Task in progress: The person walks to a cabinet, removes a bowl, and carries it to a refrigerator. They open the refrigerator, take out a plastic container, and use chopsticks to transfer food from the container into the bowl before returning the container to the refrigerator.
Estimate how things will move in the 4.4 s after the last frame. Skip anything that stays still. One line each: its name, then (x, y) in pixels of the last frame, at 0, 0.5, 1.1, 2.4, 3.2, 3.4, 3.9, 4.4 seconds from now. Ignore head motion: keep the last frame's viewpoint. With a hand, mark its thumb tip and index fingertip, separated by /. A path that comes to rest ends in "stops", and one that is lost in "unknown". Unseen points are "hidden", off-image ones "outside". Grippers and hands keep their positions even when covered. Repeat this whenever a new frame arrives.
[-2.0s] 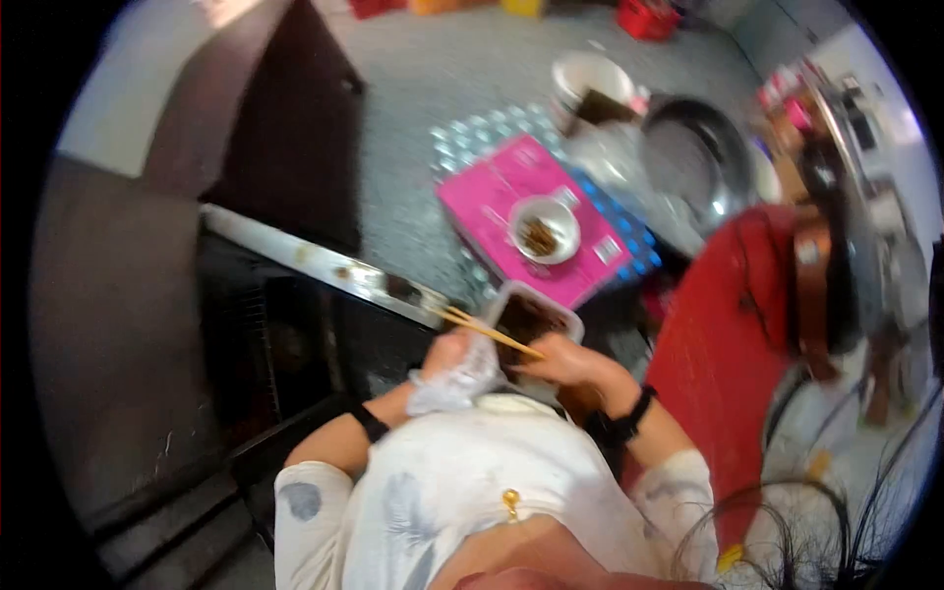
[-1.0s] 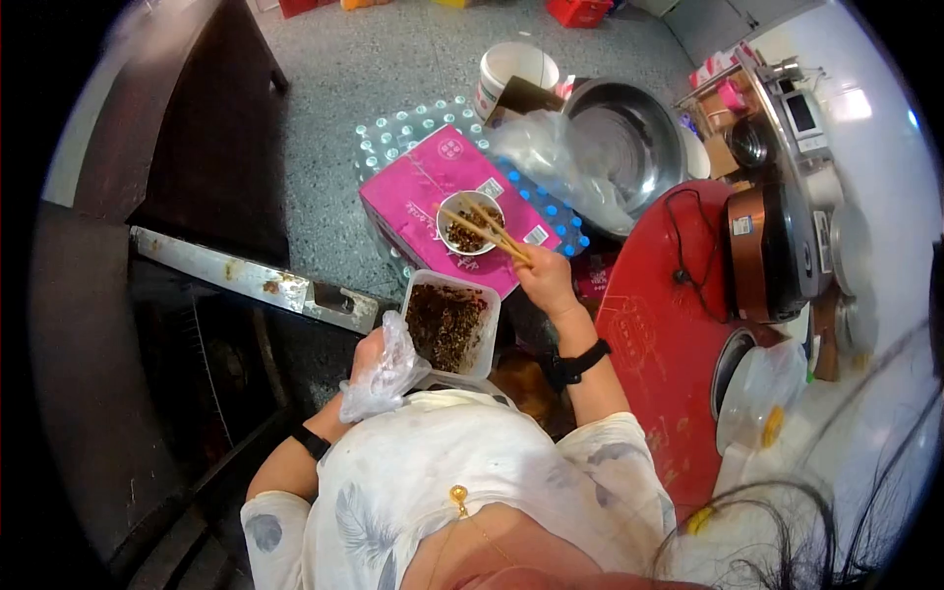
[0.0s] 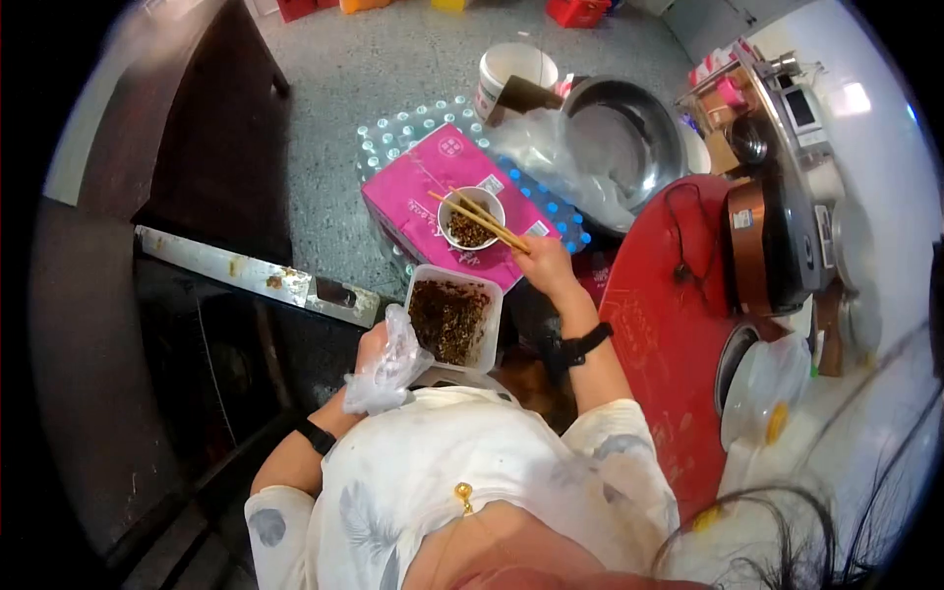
wooden chopsticks: (487, 223) (437, 328) (491, 310) (520, 201) (335, 402) (449, 362) (694, 441) (713, 410)
plastic container of dark chili relish: (453, 319) (459, 323) (463, 324) (451, 321) (482, 328) (536, 320) (695, 383) (723, 392)
small pink spoon: (479, 223) (473, 276) (466, 346) (512, 220) (505, 310) (568, 303) (704, 375) (717, 386)
clear plastic cover: (386, 366) (394, 370) (397, 366) (383, 367) (410, 358) (468, 370) (668, 410) (692, 415)
left hand: (412, 332)/(408, 335) (415, 335)/(412, 337) (420, 337)/(419, 330) (419, 346)/(401, 331) (418, 319)/(426, 323) (452, 309)/(459, 311) (652, 354)/(647, 351) (683, 380)/(710, 369)
right hand: (517, 244)/(516, 240) (489, 334)/(490, 329) (488, 342)/(486, 347) (531, 233)/(534, 233) (399, 408)/(414, 388) (488, 404)/(490, 389) (670, 431)/(674, 423) (698, 405)/(696, 401)

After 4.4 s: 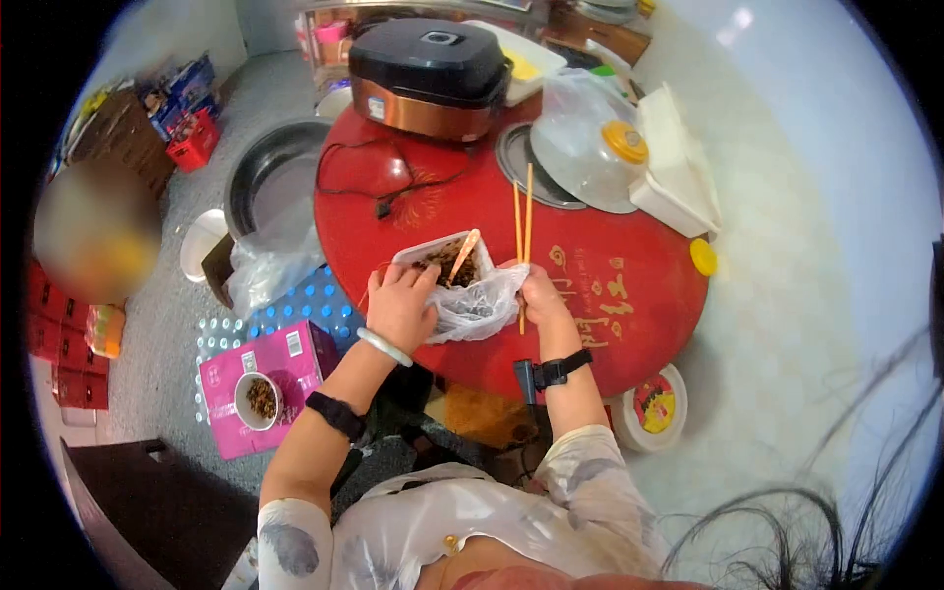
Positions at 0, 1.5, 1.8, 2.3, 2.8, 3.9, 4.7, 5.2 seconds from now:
wooden chopsticks: (524, 248) (571, 242) (498, 187) (502, 218) (519, 238) (357, 370) (368, 521) (369, 513)
plastic container of dark chili relish: (445, 270) (426, 267) (426, 267) (444, 276) (452, 305) (386, 358) hidden hidden
small pink spoon: (463, 255) (450, 241) (450, 241) (470, 249) (478, 279) hidden hidden hidden
clear plastic cover: (475, 307) (454, 310) (438, 260) (440, 267) (451, 309) (384, 351) hidden hidden
left hand: (428, 302)/(429, 264) (382, 346)/(379, 337) (387, 257)/(390, 254) (378, 267)/(390, 266) (414, 343)/(436, 342) (341, 462)/(354, 463) outside outside
right hand: (505, 265)/(500, 266) (541, 260)/(533, 263) (489, 219)/(482, 216) (492, 238)/(483, 245) (503, 266)/(492, 267) (379, 425)/(370, 423) (372, 517)/(374, 512) (377, 516)/(377, 509)

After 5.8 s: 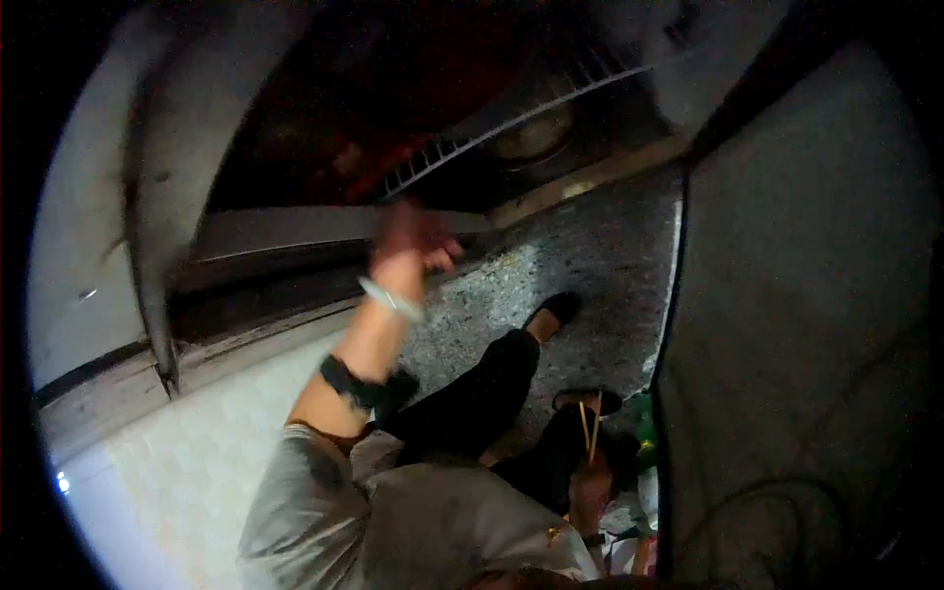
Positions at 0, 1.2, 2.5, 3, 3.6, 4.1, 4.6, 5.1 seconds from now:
wooden chopsticks: (590, 435) outside hidden hidden hidden hidden hidden hidden
plastic container of yellow minced garlic: hidden (444, 256) hidden hidden (460, 425) outside hidden hidden
clear plastic cover: hidden (445, 247) hidden hidden (464, 419) outside hidden hidden
left hand: (406, 215)/(430, 219) (366, 287)/(366, 254) unknown
right hand: (584, 453)/(588, 449) outside unknown

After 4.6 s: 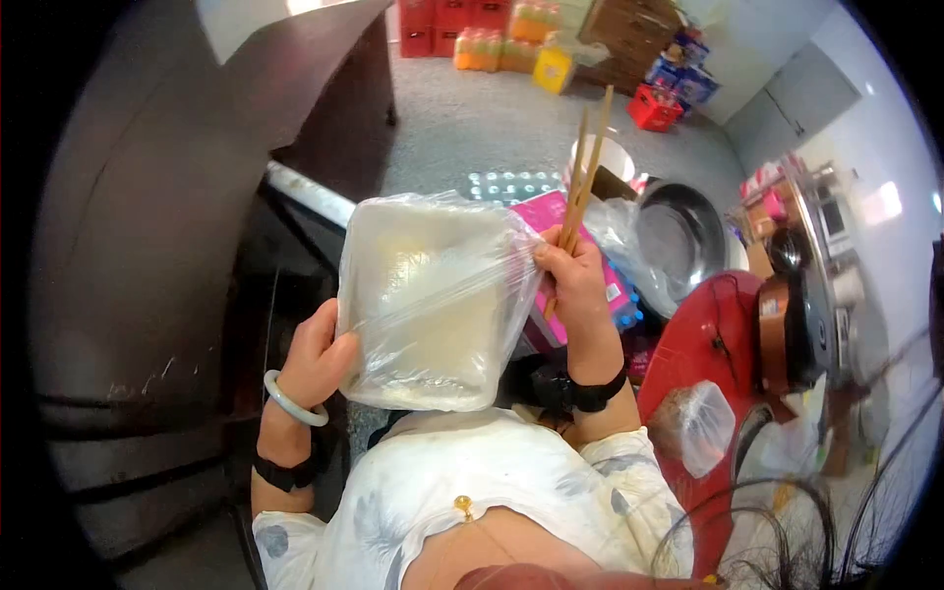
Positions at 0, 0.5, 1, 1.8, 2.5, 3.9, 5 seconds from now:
wooden chopsticks: (578, 199) (728, 232) (670, 225) (591, 220) (590, 229) (548, 244) (607, 211)
plastic container of yellow minced garlic: (431, 305) (589, 295) (615, 273) (600, 262) (597, 250) (592, 239) (590, 221)
clear plastic cover: (443, 298) (610, 289) (605, 255) (574, 247) (568, 233) (543, 248) (554, 232)
small metal ladle: hidden hidden (633, 253) (626, 243) (613, 229) (595, 219) (630, 213)
left hand: (348, 337)/(363, 306) (526, 293)/(536, 279) (569, 282)/(578, 265) (557, 265)/(556, 257) (553, 254)/(553, 248) (561, 257)/(552, 248) (545, 226)/(541, 225)
right hand: (538, 247)/(537, 248) (686, 274)/(685, 264) (641, 311)/(639, 296) (611, 266)/(608, 257) (587, 268)/(574, 274) (574, 281)/(573, 265) (607, 244)/(606, 245)

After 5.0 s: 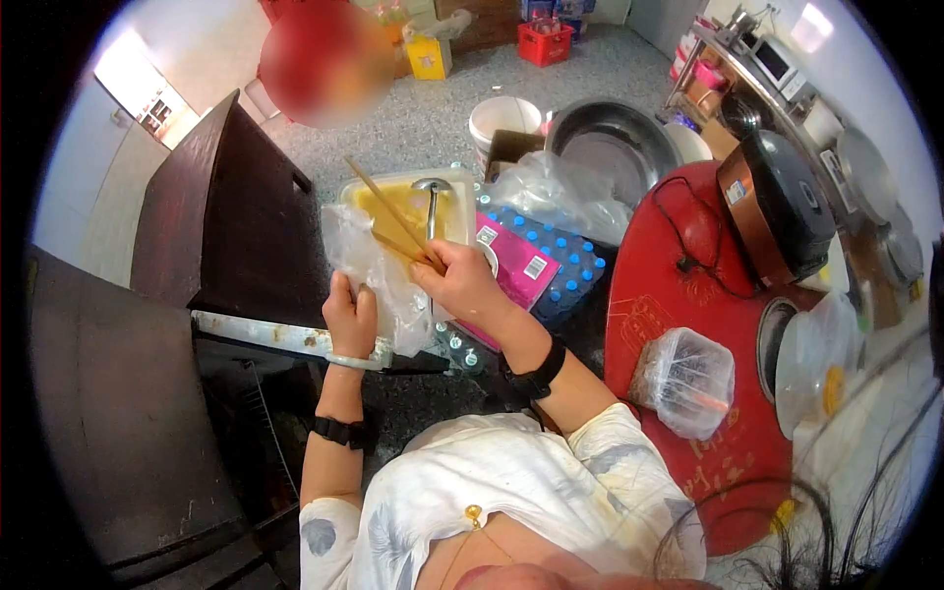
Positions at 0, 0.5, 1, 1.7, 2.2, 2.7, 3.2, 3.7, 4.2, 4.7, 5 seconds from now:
wooden chopsticks: (401, 233) (396, 206) (422, 207) (444, 278) (496, 261) (497, 253) (411, 259) (450, 280) (499, 254) (418, 243) (417, 261)
plastic container of yellow minced garlic: (410, 243) (364, 218) (354, 215) (407, 251) (390, 242) (361, 239) (396, 238) (413, 245) (354, 243) (396, 246) (398, 245)
clear plastic cover: (376, 280) (355, 254) (340, 252) (390, 278) (378, 266) (348, 266) (375, 277) (392, 281) (346, 275) (374, 279) (375, 283)
small metal ladle: (432, 217) (462, 81) (398, 191) (429, 278) (454, 269) (476, 231) (421, 251) (448, 305) (481, 244) (421, 233) (422, 259)
left hand: (362, 282)/(358, 283) (338, 263)/(338, 251) (320, 264)/(317, 257) (364, 278)/(358, 277) (348, 266)/(341, 264) (322, 271)/(317, 270) (350, 271)/(344, 269) (364, 271)/(357, 267) (318, 272)/(312, 274) (346, 274)/(341, 272) (348, 273)/(344, 272)
right hand: (416, 271)/(425, 267) (441, 198)/(443, 173) (465, 241)/(438, 188) (442, 303)/(432, 294) (478, 281)/(457, 267) (500, 281)/(494, 254) (439, 277)/(435, 258) (437, 294)/(422, 287) (503, 281)/(495, 258) (447, 272)/(435, 244) (444, 291)/(431, 271)

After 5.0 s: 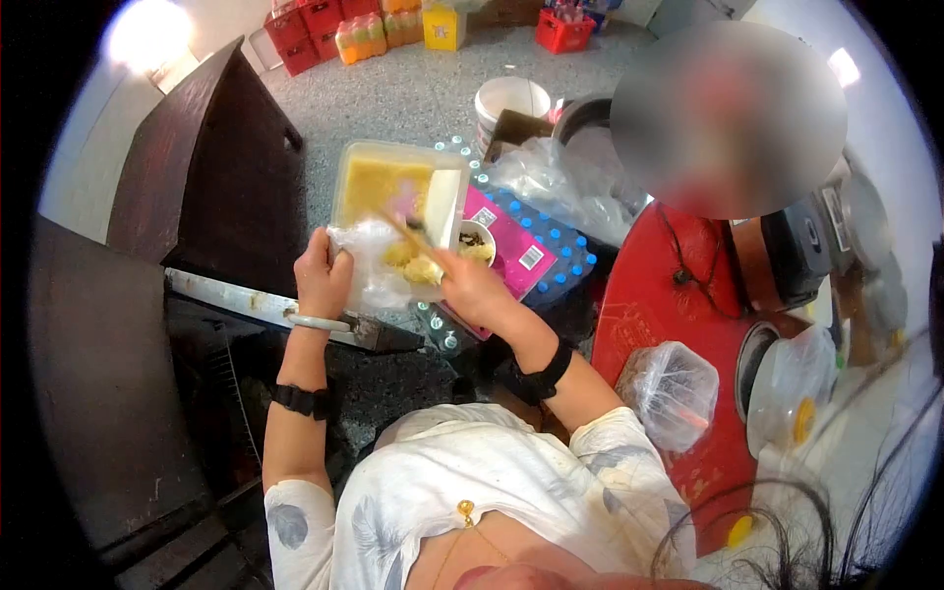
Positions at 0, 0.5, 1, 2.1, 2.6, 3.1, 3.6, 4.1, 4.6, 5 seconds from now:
wooden chopsticks: (417, 240) (455, 268) (530, 255) (493, 143) (433, 318) (519, 423) (558, 463) (580, 395) (596, 405) (539, 351)
plastic container of yellow minced garlic: (400, 221) (416, 225) (351, 211) (417, 249) (459, 322) (459, 379) (440, 362) (457, 424) (452, 442) (456, 441)
clear plastic cover: (370, 261) (386, 266) (332, 250) (390, 287) (430, 381) (447, 426) (448, 423) (458, 431) (448, 449) (457, 441)
small metal ladle: (423, 239) (436, 288) (500, 242) (442, 241) (489, 294) (477, 317) (466, 338) hidden hidden hidden
left hand: (341, 246)/(337, 245) (354, 248)/(347, 247) (305, 241)/(302, 237) (361, 276)/(366, 260) (407, 349)/(406, 339) (415, 390)/(418, 382) (398, 377)/(403, 369) (401, 424)/(418, 405) (381, 432)/(399, 420) (392, 435)/(411, 422)
right hand: (444, 277)/(430, 253) (440, 283)/(422, 274) (511, 271)/(500, 251) (486, 175)/(489, 179) (436, 367)/(436, 362) (491, 454)/(490, 436) (535, 471)/(537, 463) (547, 398)/(552, 394) (568, 423)/(553, 414) (539, 395)/(542, 385)

